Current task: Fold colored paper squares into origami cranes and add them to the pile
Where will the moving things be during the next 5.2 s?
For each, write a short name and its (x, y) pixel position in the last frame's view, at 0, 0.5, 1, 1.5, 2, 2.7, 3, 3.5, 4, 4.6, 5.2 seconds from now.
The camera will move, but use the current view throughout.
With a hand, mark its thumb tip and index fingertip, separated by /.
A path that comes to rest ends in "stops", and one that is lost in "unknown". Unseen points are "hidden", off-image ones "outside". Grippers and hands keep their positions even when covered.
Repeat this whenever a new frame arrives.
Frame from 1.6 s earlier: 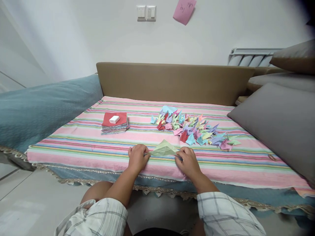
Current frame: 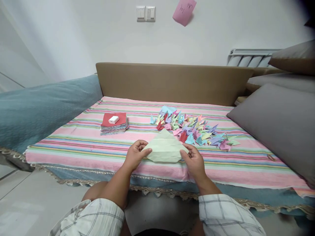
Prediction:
light green origami paper: (164, 147) (161, 151) (161, 148) (163, 144) (166, 149) (166, 147) (164, 147) (165, 151) (164, 151) (164, 154) (165, 154)
left hand: (152, 149)/(147, 145) (150, 147)/(149, 143) (152, 144)/(150, 138) (158, 153)/(155, 141) (158, 163)/(161, 155) (157, 158)/(157, 150) (158, 154)/(155, 146) (158, 155)/(157, 142) (158, 155)/(158, 141) (158, 155)/(160, 141) (156, 157)/(163, 144)
right hand: (182, 151)/(182, 145) (168, 157)/(165, 151) (163, 154)/(162, 148) (163, 152)/(162, 147) (169, 153)/(165, 152) (164, 156)/(161, 151) (164, 155)/(162, 151) (180, 138)/(174, 135) (176, 142)/(171, 137) (172, 147)/(169, 140) (174, 147)/(169, 148)

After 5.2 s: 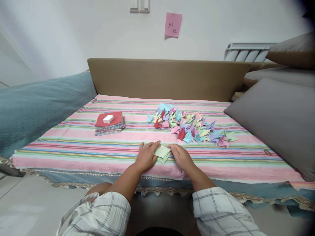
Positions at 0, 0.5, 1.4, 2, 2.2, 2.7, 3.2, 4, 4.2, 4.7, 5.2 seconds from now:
light green origami paper: (163, 153) (163, 154) (162, 154) (162, 154) (163, 153) (159, 152) stops
left hand: (154, 156)/(161, 143) (155, 158)/(163, 145) (156, 161)/(165, 159) (167, 170)/(161, 165) (166, 167)/(162, 157) (152, 155)/(156, 156) (146, 153)/(152, 147) (147, 154)/(152, 143) (150, 155)/(153, 143) (155, 154)/(154, 140) (153, 155)/(155, 140)
right hand: (172, 146)/(167, 146) (171, 151)/(167, 150) (168, 156)/(164, 151) (169, 154)/(167, 152) (169, 154)/(167, 150) (166, 153)/(162, 149) (164, 155)/(162, 151) (163, 155)/(162, 149) (165, 153)/(161, 150) (163, 155)/(162, 150) (163, 155)/(162, 150)

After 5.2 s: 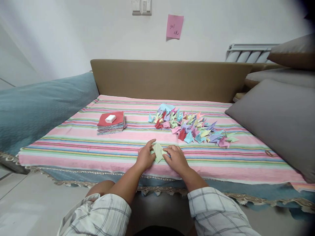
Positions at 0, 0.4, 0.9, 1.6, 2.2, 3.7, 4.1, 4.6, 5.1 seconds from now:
left hand: (154, 155)/(156, 140) (157, 153)/(157, 148) (157, 155)/(159, 150) (155, 155)/(159, 152) (158, 158)/(161, 153) (162, 156)/(163, 151) (164, 156)/(163, 151) (164, 156)/(157, 153) (163, 156)/(161, 143)
right hand: (164, 155)/(162, 150) (164, 154)/(162, 150) (163, 155)/(162, 149) (163, 155)/(162, 149) (163, 155)/(161, 150) (167, 154)/(164, 151) (169, 147)/(166, 144) (169, 149)/(166, 145) (167, 147)/(166, 147)

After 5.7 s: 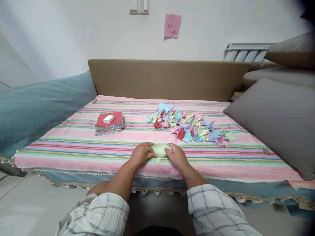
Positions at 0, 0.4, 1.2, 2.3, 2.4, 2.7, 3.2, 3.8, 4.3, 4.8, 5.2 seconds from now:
left hand: (157, 155)/(156, 155) (157, 153)/(155, 151) (156, 153)/(158, 143) (159, 153)/(162, 151) (160, 153)/(162, 152) (159, 154)/(163, 151) (155, 150)/(157, 145) (151, 149)/(154, 146) (156, 147)/(156, 143) (157, 146)/(156, 143) (157, 146)/(156, 146)
right hand: (166, 148)/(164, 147) (165, 148)/(164, 147) (165, 155)/(162, 152) (165, 151)/(165, 153) (165, 152)/(165, 150) (166, 150)/(163, 146) (167, 145)/(166, 140) (165, 153)/(161, 153) (163, 152)/(160, 150) stops

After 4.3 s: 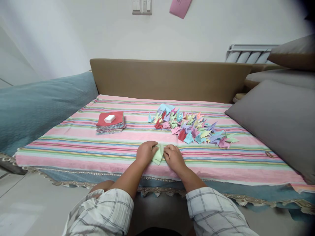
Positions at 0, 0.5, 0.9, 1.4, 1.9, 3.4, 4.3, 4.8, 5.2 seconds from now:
light green origami paper: (158, 155) (158, 155) (159, 155) (160, 154) (164, 152) (165, 154) stops
left hand: (157, 148)/(157, 144) (158, 147)/(157, 143) (158, 147)/(157, 147) (159, 149)/(159, 149) (165, 161)/(165, 147) (164, 155)/(165, 149) stops
right hand: (164, 153)/(160, 151) (164, 153)/(160, 149) (164, 153)/(160, 151) (166, 153)/(162, 153) (166, 157)/(162, 152) (169, 149)/(169, 148) (171, 150)/(169, 149) (171, 152)/(168, 148) (169, 152)/(165, 150)

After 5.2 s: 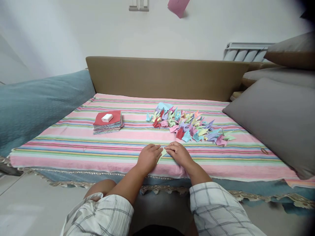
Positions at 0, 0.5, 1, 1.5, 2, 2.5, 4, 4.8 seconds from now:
light green origami paper: (163, 153) (163, 153) (164, 152) (162, 153) (156, 154) (155, 154) (153, 154) (153, 154)
left hand: (161, 154)/(164, 150) (161, 155)/(164, 150) (160, 154)/(163, 150) (160, 154)/(163, 149) (153, 153)/(155, 151) (152, 154)/(153, 151) (145, 155)/(149, 154) (143, 156)/(149, 154)
right hand: (167, 150)/(163, 148) (167, 150)/(163, 148) (171, 149)/(168, 148) (165, 153)/(160, 148) (162, 154)/(159, 152) (161, 154)/(157, 150) (160, 157)/(153, 154) (158, 159)/(153, 157)

